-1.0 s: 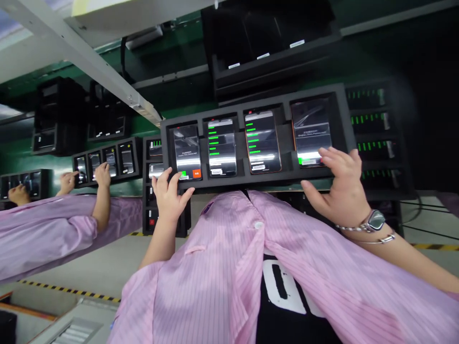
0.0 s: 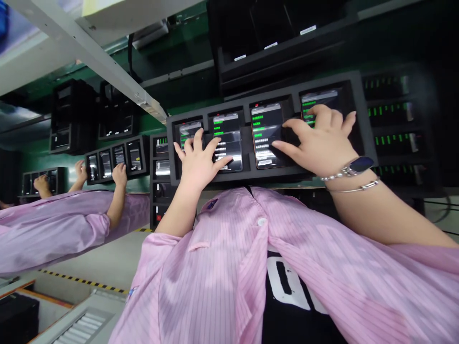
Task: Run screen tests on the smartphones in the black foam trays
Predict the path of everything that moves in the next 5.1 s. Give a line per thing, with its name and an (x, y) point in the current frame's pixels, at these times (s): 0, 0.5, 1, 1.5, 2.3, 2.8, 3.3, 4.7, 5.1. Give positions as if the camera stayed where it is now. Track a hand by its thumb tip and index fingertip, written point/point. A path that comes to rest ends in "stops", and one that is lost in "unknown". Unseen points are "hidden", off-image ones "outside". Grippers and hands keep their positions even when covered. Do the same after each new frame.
left hand: (232, 159)/(219, 141) (231, 158)/(217, 141) (213, 162)/(195, 142) (195, 160)/(182, 146) (245, 83)/(239, 89) (190, 151)/(194, 142) (145, 152)/(140, 148) unknown
right hand: (272, 146)/(286, 128) (257, 165)/(263, 140) (282, 159)/(290, 132) (325, 136)/(342, 109) (249, 91)/(249, 96) (340, 131)/(327, 126) (342, 149)/(330, 140) (206, 172)/(195, 160) (278, 162)/(272, 140)

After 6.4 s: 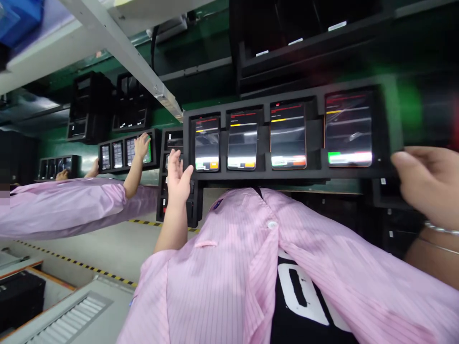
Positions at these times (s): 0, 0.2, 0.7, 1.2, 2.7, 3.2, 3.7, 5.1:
black foam tray with four smartphones: (271, 137) (271, 135) (273, 133) (273, 133) (271, 137) (277, 121) (282, 122) hidden
left hand: (190, 164)/(177, 147) (198, 163)/(183, 144) (235, 171)/(232, 161) (236, 165)/(230, 150) (182, 161)/(181, 150) (171, 153)/(180, 146) (161, 178)/(151, 144) (381, 37)/(356, 32)
right hand: (382, 156)/(399, 147) (320, 172)/(325, 148) (329, 170)/(328, 155) (290, 167)/(288, 148) unknown

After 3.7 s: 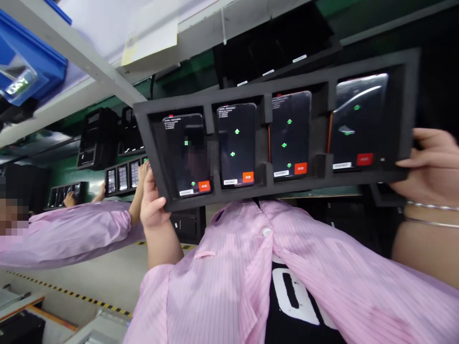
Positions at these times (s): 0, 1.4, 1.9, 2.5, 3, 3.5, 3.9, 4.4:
black foam tray with four smartphones: (267, 139) hidden (401, 136) (400, 130) stops
left hand: (163, 197)/(154, 168) (328, 71)/(312, 66) (246, 157)/(242, 139) (208, 160)/(200, 143) (206, 144)/(201, 131) (241, 131)/(239, 116) (240, 135)/(241, 123) (239, 135)/(241, 125)

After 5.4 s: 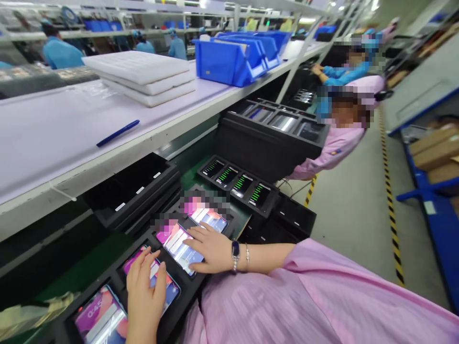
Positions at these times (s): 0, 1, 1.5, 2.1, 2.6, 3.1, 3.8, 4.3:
left hand: (162, 261)/(160, 251) (187, 324)/(166, 308) (149, 337)/(124, 327) (176, 305)/(154, 292) (142, 343)/(106, 339) outside/(113, 342) (194, 309)/(177, 293) (196, 309)/(176, 289)
right hand: (189, 268)/(184, 240) (215, 270)/(209, 250) (206, 272)/(197, 246) (200, 282)/(192, 256) (212, 255)/(209, 229) (221, 248)/(219, 224) (215, 281)/(209, 248) (214, 280)/(208, 243)

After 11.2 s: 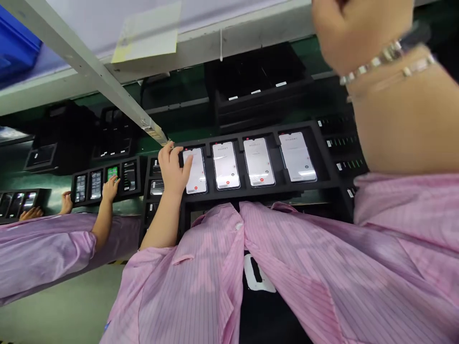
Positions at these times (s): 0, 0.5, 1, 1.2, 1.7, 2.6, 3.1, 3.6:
blue pen: (306, 104) (315, 169) (335, 215) (438, 182) (351, 169) (300, 177) (296, 182) (256, 183)
blue pen cap: hidden (290, 193) (292, 212) hidden hidden hidden (229, 190) (196, 190)
left hand: (192, 157)/(185, 151) (275, 197)/(277, 188) (290, 216)/(277, 222) (261, 191)/(251, 207) (245, 190)/(238, 199) (244, 192)/(238, 199) (235, 192)/(232, 196) (196, 192)/(201, 188)
right hand: (316, 11)/(322, 23) (301, 186)/(302, 174) (308, 210)/(320, 217) (375, 171)/(385, 180) (316, 169)/(334, 173) (277, 175)/(290, 180) (267, 177)/(279, 184) (242, 183)/(250, 186)

